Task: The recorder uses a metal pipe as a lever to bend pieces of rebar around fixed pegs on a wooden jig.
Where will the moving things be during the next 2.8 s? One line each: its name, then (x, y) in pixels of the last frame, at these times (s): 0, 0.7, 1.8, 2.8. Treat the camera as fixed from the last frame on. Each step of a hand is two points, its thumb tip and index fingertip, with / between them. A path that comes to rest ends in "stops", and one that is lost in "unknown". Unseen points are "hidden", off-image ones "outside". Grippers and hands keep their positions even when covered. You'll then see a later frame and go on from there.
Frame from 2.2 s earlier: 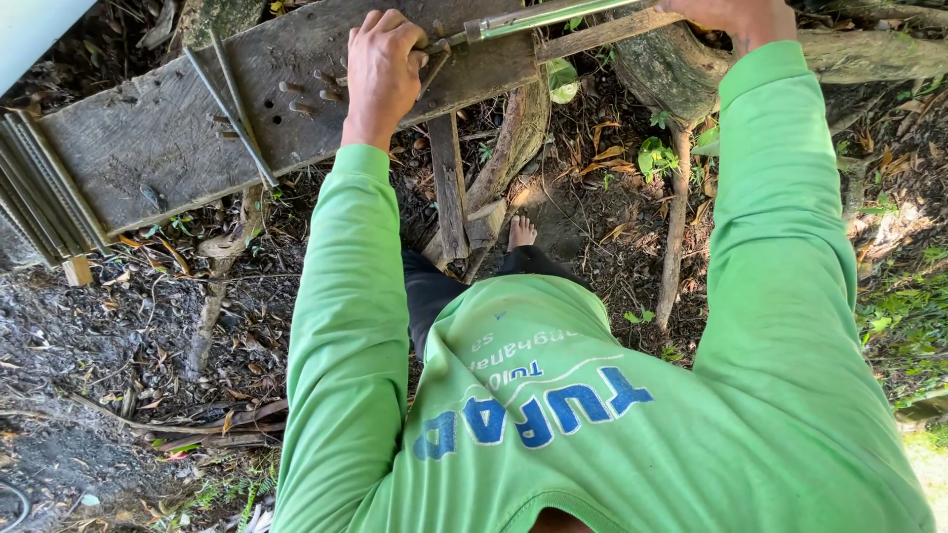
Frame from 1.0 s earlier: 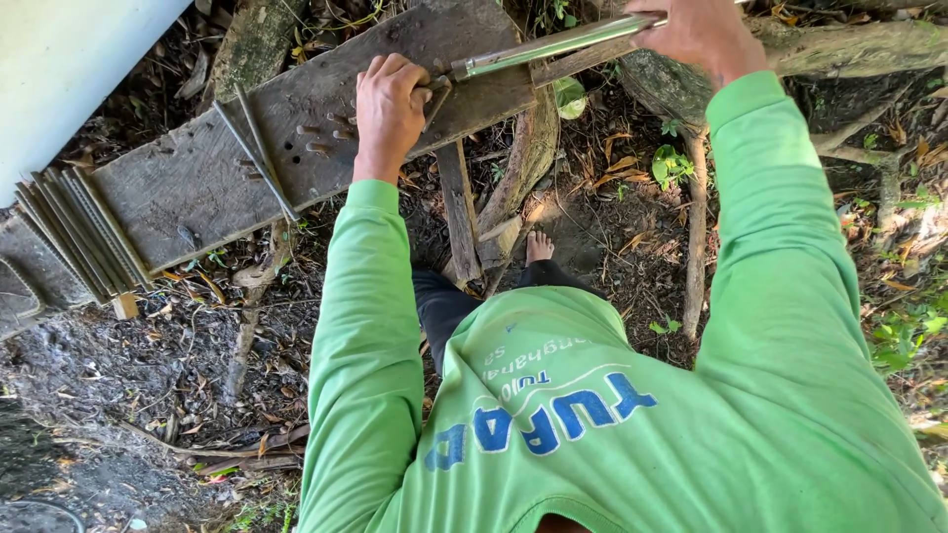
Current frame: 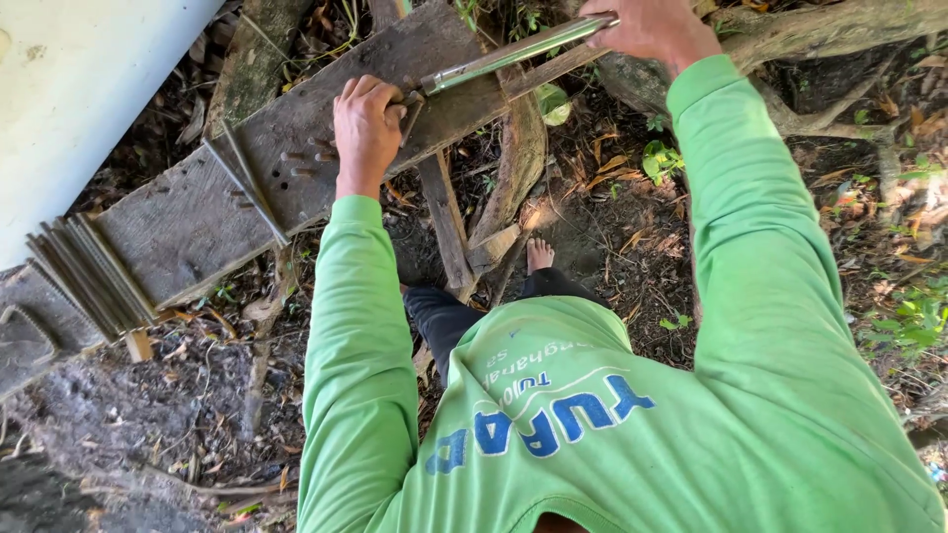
shiny metal pipe: (555, 37) (535, 32) (589, 15) (538, 15)
short rebar piece: (409, 96) (378, 114) (404, 78) (383, 116)
left hand: (400, 108)/(396, 99) (371, 126)/(366, 115) (393, 92)/(393, 80) (377, 128)/(370, 113)
right hand: (589, 44)/(585, 24) (539, 56)/(536, 34) (580, 27)/(582, 18) (549, 29)/(538, 10)

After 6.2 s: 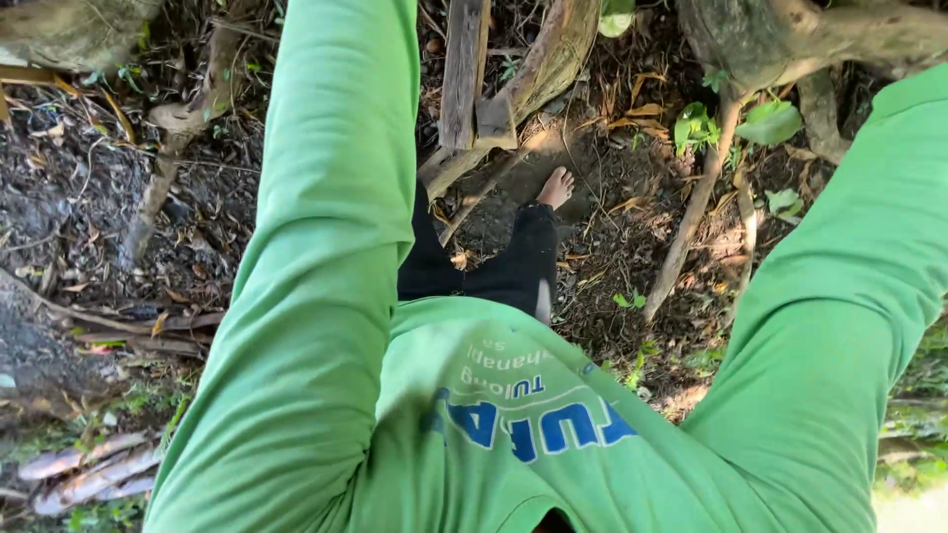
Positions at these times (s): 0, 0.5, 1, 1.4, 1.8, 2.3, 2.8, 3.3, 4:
shiny metal pipe: hidden hidden outside outside outside outside outside outside (673, 45)

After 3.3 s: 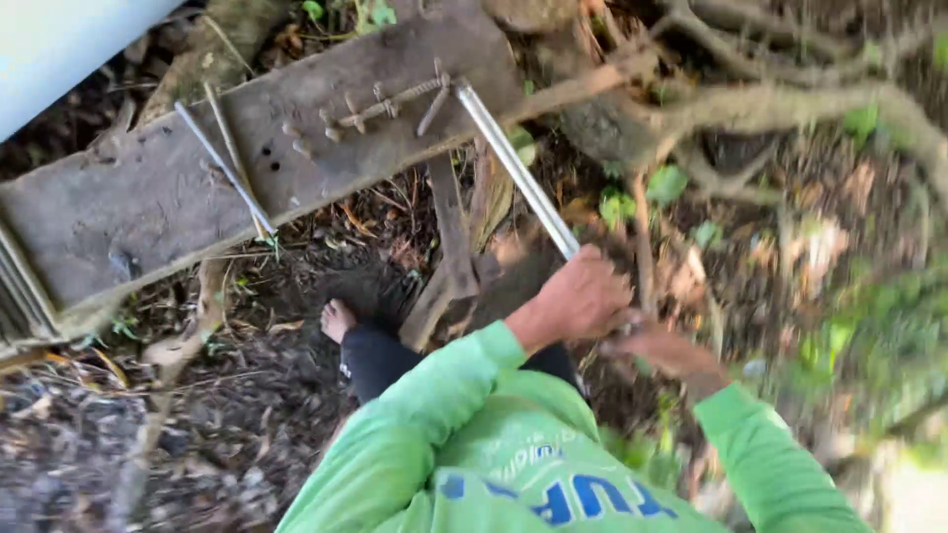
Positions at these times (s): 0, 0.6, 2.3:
shiny metal pipe: (539, 203) (565, 228) (625, 236)
short rebar piece: (403, 96) (434, 105) (534, 60)
left hand: (631, 325)/(608, 320) (616, 257)/(604, 265) (702, 316)/(686, 314)
right hand: (603, 354)/(604, 349) (616, 346)/(622, 345) (674, 388)/(662, 342)

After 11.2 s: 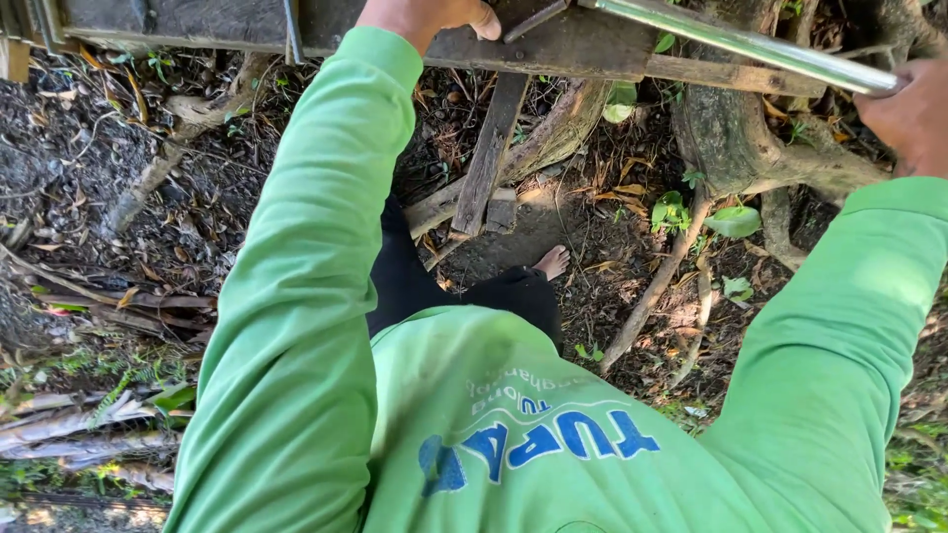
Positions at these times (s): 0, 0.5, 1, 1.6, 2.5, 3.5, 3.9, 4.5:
shiny metal pipe: hidden hidden (672, 112) (657, 113) (633, 139) (550, 184) (551, 189) (550, 195)

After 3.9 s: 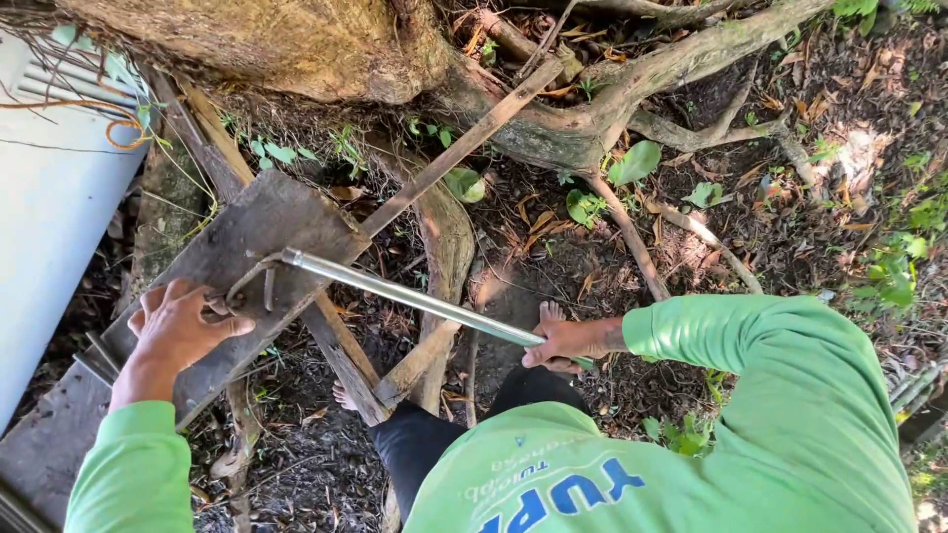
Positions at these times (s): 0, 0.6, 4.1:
short rebar piece: (252, 274) (252, 281) (259, 231)
left hand: (255, 331)/(211, 293) (253, 337)/(203, 237) (271, 264)/(241, 239)
right hand: (526, 364)/(552, 361) (531, 368)/(553, 365) (504, 432)/(513, 428)

